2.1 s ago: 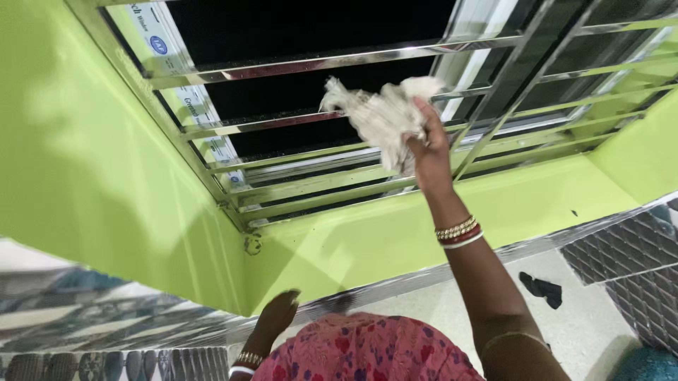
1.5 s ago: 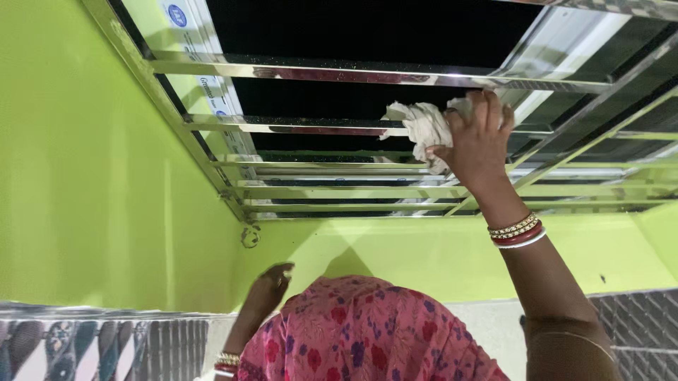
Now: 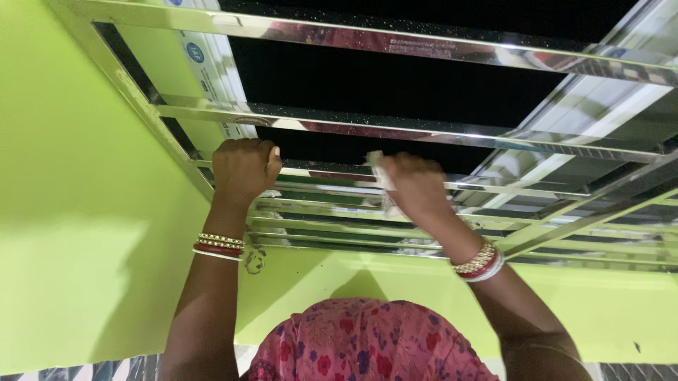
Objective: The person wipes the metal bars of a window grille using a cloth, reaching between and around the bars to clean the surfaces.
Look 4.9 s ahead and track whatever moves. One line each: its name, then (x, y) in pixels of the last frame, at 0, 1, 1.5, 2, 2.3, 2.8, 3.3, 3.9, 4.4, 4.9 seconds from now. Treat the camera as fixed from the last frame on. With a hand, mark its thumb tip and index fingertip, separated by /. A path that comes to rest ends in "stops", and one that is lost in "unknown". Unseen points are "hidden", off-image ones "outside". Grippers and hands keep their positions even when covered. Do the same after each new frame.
white cleaning cloth: (383, 180) (294, 155) (377, 179) (523, 187) (399, 173) (276, 160) (485, 183) (359, 175) (313, 164) (533, 182)
left hand: (276, 147)/(265, 156) (256, 149)/(251, 158) (251, 151)/(245, 161) (247, 151)/(244, 160) (249, 149)/(245, 156) (257, 150)/(252, 159) (249, 148)/(245, 159) (253, 146)/(247, 157) stops
right hand: (388, 194)/(382, 164) (310, 176)/(296, 153) (386, 199)/(383, 175) (516, 193)/(524, 177) (417, 184)/(409, 167) (290, 175)/(277, 153) (491, 193)/(497, 169) (378, 179)/(376, 173) (339, 182)/(320, 156) (531, 190)/(540, 176)

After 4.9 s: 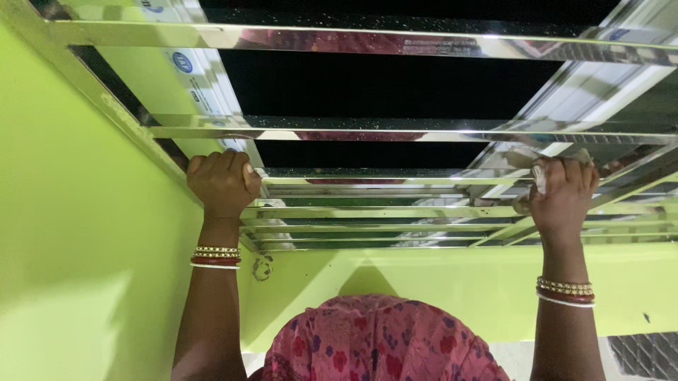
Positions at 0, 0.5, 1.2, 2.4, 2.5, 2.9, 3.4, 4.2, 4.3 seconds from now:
white cleaning cloth: (535, 175) (344, 179) (401, 177) (294, 163) (323, 163) (503, 171) (422, 177) (404, 186) (429, 190)
left hand: (247, 160)/(244, 170) (246, 157)/(242, 165) (244, 159)/(240, 170) (256, 156)/(251, 163) (257, 156)/(253, 159) (246, 154)/(242, 167) (252, 157)/(249, 165) (256, 146)/(251, 153) (273, 149)/(266, 154)
right hand: (534, 183)/(542, 168) (366, 187)/(360, 171) (418, 186)/(409, 170) (321, 187)/(299, 156) (343, 187)/(330, 160) (522, 176)/(515, 160) (442, 181)/(437, 168) (426, 186)/(413, 164) (446, 187)/(437, 163)

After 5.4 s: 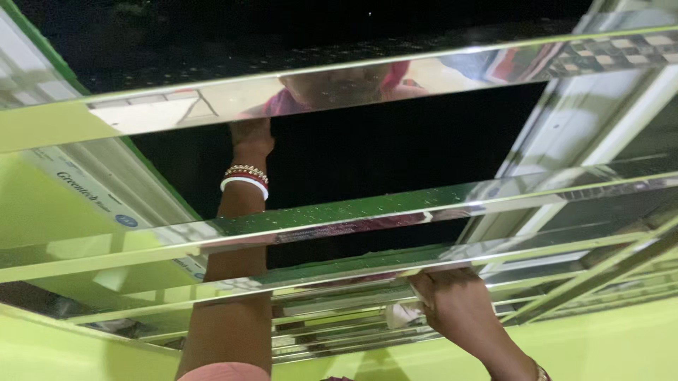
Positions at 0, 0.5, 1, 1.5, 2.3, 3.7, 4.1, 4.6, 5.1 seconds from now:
white cleaning cloth: (406, 310) (400, 309) (420, 310) (415, 308) (413, 305) (199, 333) (412, 302) (339, 302) (207, 333)
left hand: (268, 133)/(265, 108) (260, 166)/(256, 135) (281, 158)/(282, 127) (331, 147)/(335, 116) (332, 214)/(340, 184) (138, 319)/(136, 325) (120, 336)/(120, 326) (131, 326)/(128, 322) (147, 317)/(141, 307)
right hand: (430, 296)/(411, 278) (423, 297)/(413, 284) (429, 308)/(429, 281) (441, 298)/(431, 281) (444, 290)/(423, 277) (236, 347)/(204, 326) (434, 327)/(424, 298) (367, 316)/(350, 299) (232, 348)/(209, 324)

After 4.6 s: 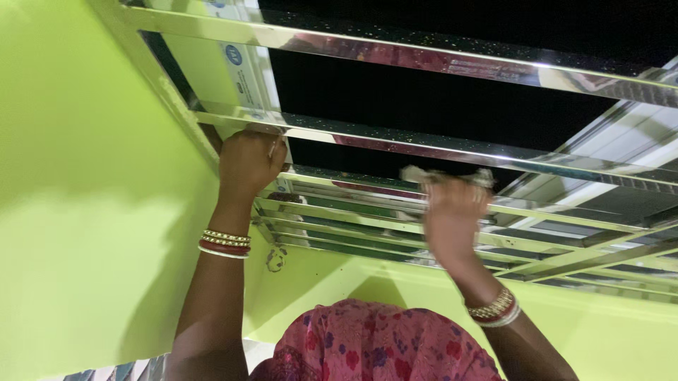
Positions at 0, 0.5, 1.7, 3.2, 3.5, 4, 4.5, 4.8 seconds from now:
white cleaning cloth: (424, 185) (331, 166) (448, 252) (438, 195) (370, 180) (377, 180) (494, 205) (413, 199)
left hand: (282, 141)/(276, 140) (292, 139)/(286, 133) (332, 147)/(315, 163) (366, 124)/(340, 144) (374, 119)/(349, 139) (378, 120)/(352, 138) (330, 122)/(313, 139) (321, 127)/(305, 139)
right hand: (444, 202)/(435, 185) (344, 184)/(336, 159) (471, 236)/(480, 213) (438, 210)/(445, 179) (384, 191)/(378, 169) (391, 195)/(392, 170) (500, 208)/(508, 193) (431, 211)/(427, 189)

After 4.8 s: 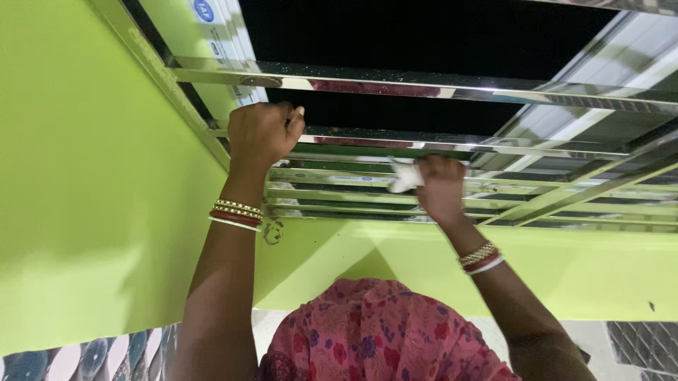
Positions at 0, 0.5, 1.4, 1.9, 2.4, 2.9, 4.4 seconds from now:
white cleaning cloth: (407, 176) (281, 173) (481, 179) (291, 165) (349, 167) (497, 183) (468, 176)
left hand: (302, 109)/(287, 123) (302, 113)/(286, 122) (296, 104)/(285, 113) (306, 106)/(290, 116) (306, 104)/(290, 114) (291, 111)/(279, 122) (283, 107)/(273, 113)
right hand: (425, 186)/(420, 164) (304, 188)/(290, 157) (485, 183)/(493, 164) (304, 180)/(299, 152) (363, 184)/(362, 157) (494, 189)/(508, 168) (470, 184)/(477, 164)

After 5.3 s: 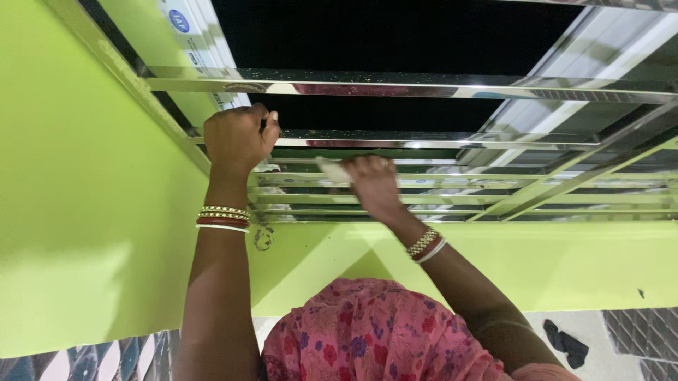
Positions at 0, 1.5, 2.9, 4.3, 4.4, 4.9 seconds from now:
white cleaning cloth: (336, 171) (352, 168) (300, 187) (360, 190) (330, 188) (270, 185)
right hand: (346, 184)/(346, 161) (363, 183)/(362, 159) (316, 198)/(308, 177) (369, 201)/(364, 180) (340, 201)/(334, 179) (290, 200)/(272, 177)

